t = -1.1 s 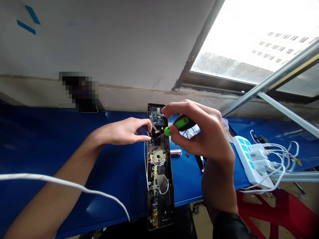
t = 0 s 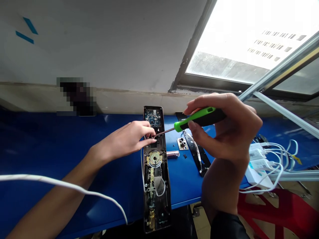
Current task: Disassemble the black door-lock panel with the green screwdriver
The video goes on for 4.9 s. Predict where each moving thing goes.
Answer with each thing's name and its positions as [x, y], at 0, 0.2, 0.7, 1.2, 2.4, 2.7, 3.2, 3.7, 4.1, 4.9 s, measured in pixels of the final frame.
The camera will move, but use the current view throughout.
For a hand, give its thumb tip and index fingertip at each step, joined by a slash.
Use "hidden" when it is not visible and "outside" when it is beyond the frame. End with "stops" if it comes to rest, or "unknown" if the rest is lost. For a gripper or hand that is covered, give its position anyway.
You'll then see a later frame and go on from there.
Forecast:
green and black screwdriver: [192, 121] [210, 121] [216, 126] [222, 125] [180, 110] [180, 113] [181, 115] [182, 118] [183, 118] [183, 121]
left hand: [156, 141]/[154, 140] [159, 143]/[157, 147] [176, 142]/[177, 147] [173, 142]/[176, 146] [156, 134]/[160, 130] [155, 135]/[160, 130] [154, 134]/[155, 106] [156, 136]/[156, 111] stops
right hand: [192, 128]/[189, 109] [209, 124]/[206, 110] [215, 128]/[204, 116] [221, 129]/[211, 116] [177, 112]/[172, 100] [175, 112]/[174, 103] [171, 116]/[174, 106] [179, 123]/[175, 110] [180, 120]/[173, 109] [176, 118]/[173, 113]

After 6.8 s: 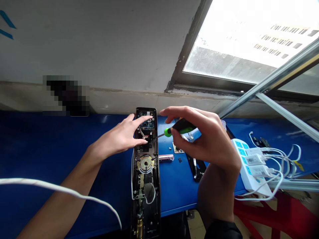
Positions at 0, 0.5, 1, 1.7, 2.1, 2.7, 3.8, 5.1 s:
green and black screwdriver: [176, 129] [176, 128] [174, 128] [173, 127] [172, 126] [172, 126] [205, 120] [215, 132]
left hand: [147, 140]/[149, 116] [148, 141]/[149, 114] [147, 141]/[150, 116] [147, 141]/[151, 118] [147, 141]/[151, 118] [148, 141]/[151, 118] [162, 140]/[161, 141] unknown
right hand: [175, 131]/[162, 116] [170, 132]/[164, 117] [171, 128]/[161, 114] [172, 131]/[161, 113] [168, 130]/[161, 112] [170, 129]/[161, 111] [201, 124]/[209, 102] [214, 135]/[203, 118]

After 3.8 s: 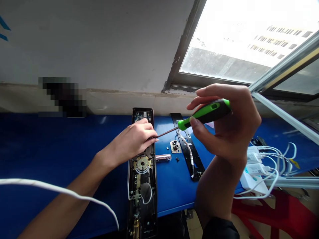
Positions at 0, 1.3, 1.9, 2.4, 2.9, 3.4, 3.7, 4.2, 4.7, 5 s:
green and black screwdriver: [196, 118] [210, 131] [184, 121] [134, 109] [135, 110] [135, 111] [134, 112] [131, 110] [141, 114] [139, 115]
right hand: [194, 123]/[199, 100] [208, 134]/[198, 117] [179, 125]/[178, 99] [135, 112]/[131, 91] [135, 114]/[127, 92] [134, 115]/[128, 91] [133, 116]/[127, 93] [126, 113]/[122, 95] [136, 117]/[135, 108] [135, 116]/[133, 110]

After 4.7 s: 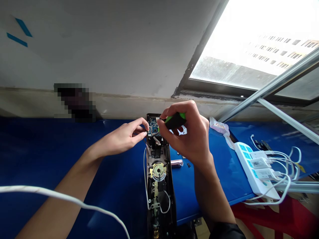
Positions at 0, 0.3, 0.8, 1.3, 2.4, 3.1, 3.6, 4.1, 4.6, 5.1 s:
green and black screwdriver: [169, 123] [169, 124] [170, 124] [170, 126] [170, 125] [170, 125] [171, 125] [172, 124] [188, 123] [243, 129]
left hand: [150, 134]/[150, 131] [150, 134]/[151, 132] [150, 134]/[150, 132] [151, 134]/[151, 133] [152, 136]/[152, 135] [152, 137]/[152, 135] [151, 136]/[152, 135] [151, 136]/[152, 135] [150, 137]/[151, 130] [172, 149]/[170, 148]
right hand: [162, 125]/[166, 117] [162, 124]/[164, 119] [164, 128]/[165, 119] [164, 127]/[164, 120] [164, 128]/[162, 115] [165, 130]/[163, 112] [165, 126]/[164, 116] [168, 128]/[166, 113] [183, 123]/[188, 113] [229, 130]/[249, 113]

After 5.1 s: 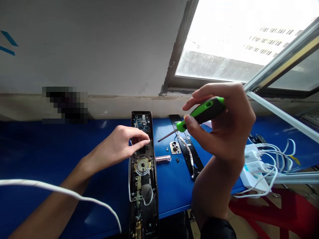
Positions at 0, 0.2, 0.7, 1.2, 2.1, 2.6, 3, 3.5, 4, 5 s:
green and black screwdriver: [194, 118] [200, 126] [204, 130] [208, 130] [196, 127] [173, 109] [159, 111] [157, 111] [156, 114] [157, 117]
left hand: [150, 143]/[151, 143] [160, 147]/[161, 148] [167, 144]/[169, 147] [166, 145]/[168, 148] [164, 141]/[167, 145] [143, 132]/[145, 130] [140, 137]/[143, 133] [143, 139]/[146, 134] [143, 141]/[147, 136] [144, 142]/[147, 135]
right hand: [187, 120]/[193, 102] [198, 129]/[193, 113] [204, 131]/[197, 120] [206, 131]/[202, 120] [193, 131]/[189, 119] [168, 112]/[173, 96] [156, 115]/[154, 103] [156, 114]/[153, 102] [149, 113]/[147, 106] [153, 119]/[149, 113]

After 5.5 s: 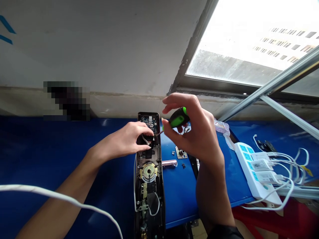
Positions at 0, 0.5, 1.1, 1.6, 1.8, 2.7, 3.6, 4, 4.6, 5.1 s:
green and black screwdriver: [174, 121] [174, 120] [175, 121] [175, 120] [176, 121] [176, 121] [178, 121] [195, 116] [212, 129] [217, 135]
left hand: [152, 146]/[155, 139] [151, 146]/[155, 138] [151, 146]/[155, 138] [151, 146]/[155, 138] [152, 145]/[155, 138] [154, 140]/[156, 139] [153, 140]/[155, 138] [155, 138]/[157, 132] [169, 146]/[170, 146] [175, 146]/[175, 151]
right hand: [169, 124]/[164, 104] [171, 126]/[164, 100] [172, 124]/[166, 109] [169, 124]/[168, 110] [171, 123]/[168, 110] [172, 126]/[168, 111] [170, 124]/[170, 113] [188, 122]/[198, 108] [210, 135]/[206, 120] [218, 139]/[212, 125]

